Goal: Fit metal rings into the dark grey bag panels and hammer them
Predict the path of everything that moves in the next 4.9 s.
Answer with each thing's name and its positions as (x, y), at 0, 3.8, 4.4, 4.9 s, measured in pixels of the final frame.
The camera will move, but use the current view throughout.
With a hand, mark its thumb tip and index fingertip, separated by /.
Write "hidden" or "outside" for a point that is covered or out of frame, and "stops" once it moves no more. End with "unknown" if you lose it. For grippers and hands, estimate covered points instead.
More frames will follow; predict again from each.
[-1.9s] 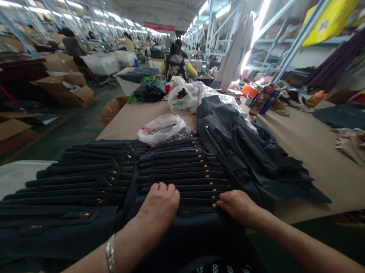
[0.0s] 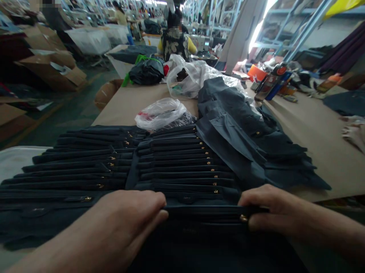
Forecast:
bunch of dark zipper pulls with metal rings: hidden (158, 100) (172, 101) (177, 116)

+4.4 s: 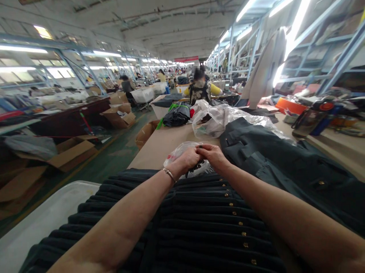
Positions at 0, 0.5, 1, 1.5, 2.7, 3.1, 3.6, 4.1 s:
bunch of dark zipper pulls with metal rings: (199, 154) (204, 166) (207, 176) (209, 176) (211, 172) stops
left hand: (209, 157)/(208, 158) (211, 163)/(213, 165) (212, 173)/(213, 175) (214, 175)/(215, 177) (216, 173)/(216, 175) stops
right hand: (197, 148)/(197, 148) (215, 165)/(214, 168) (222, 174)/(219, 174) (225, 175)/(223, 178) (222, 175)/(221, 176) (222, 174)/(221, 177) (227, 176)/(224, 178) (226, 177)/(221, 179)

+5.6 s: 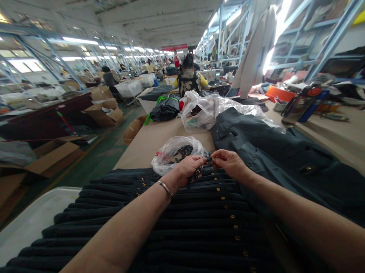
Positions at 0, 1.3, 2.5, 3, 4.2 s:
bunch of dark zipper pulls with metal rings: (197, 171) (200, 174) (198, 176) (196, 174) (207, 175)
left hand: (208, 158)/(206, 164) (207, 172)/(205, 174) (205, 174)/(203, 176) (203, 173)/(200, 174) (216, 162)/(213, 169)
right hand: (212, 160)/(211, 159) (216, 171)/(213, 171) unknown

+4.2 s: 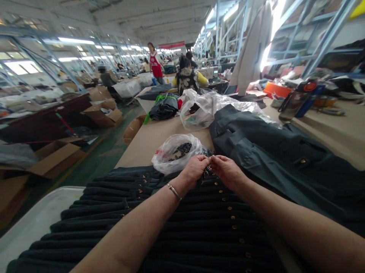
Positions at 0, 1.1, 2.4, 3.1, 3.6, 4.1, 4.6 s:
bunch of dark zipper pulls with metal rings: (205, 170) (202, 174) (198, 178) (202, 174) (201, 182) (203, 184) (207, 184)
left hand: (214, 158)/(210, 165) (209, 170)/(209, 172) (203, 174)/(204, 176) (209, 158)/(208, 169) (213, 174)/(211, 178) (214, 179)/(210, 183) (215, 178)/(214, 182)
right hand: (211, 156)/(212, 159) (213, 169)/(214, 172) (219, 174)/(217, 174) (206, 171)/(211, 171) (214, 172)/(216, 172) (222, 180)/(217, 181) (223, 179)/(219, 180)

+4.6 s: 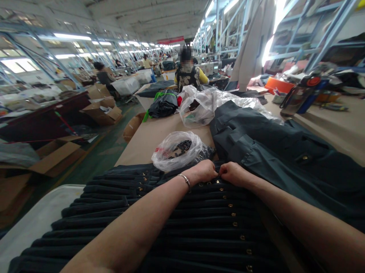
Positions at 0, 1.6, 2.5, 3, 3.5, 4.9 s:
bunch of dark zipper pulls with metal rings: (208, 181) (199, 171) (200, 176) (201, 179) (204, 183) (209, 187)
left hand: (216, 176)/(214, 179) (209, 164)/(205, 171) unknown
right hand: (224, 176)/(219, 178) (213, 169)/(214, 170) unknown

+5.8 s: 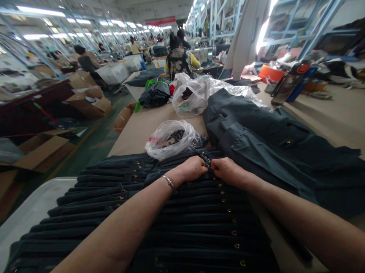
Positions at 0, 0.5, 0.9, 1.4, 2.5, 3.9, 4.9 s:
bunch of dark zipper pulls with metal rings: (199, 174) (195, 169) (200, 169) (203, 178) (198, 179) (209, 186) (202, 180)
left hand: (206, 170)/(202, 174) (204, 157)/(203, 163) (205, 153)/(205, 160) (215, 172)/(210, 176) (206, 175)/(201, 179) (217, 186)/(213, 189) (212, 169)/(211, 176)
right hand: (217, 171)/(214, 173) (200, 174)/(201, 177) (205, 166)/(208, 168) (216, 171)/(216, 174) (220, 176)/(220, 179) (226, 183)/(224, 186) (213, 184)/(213, 185)

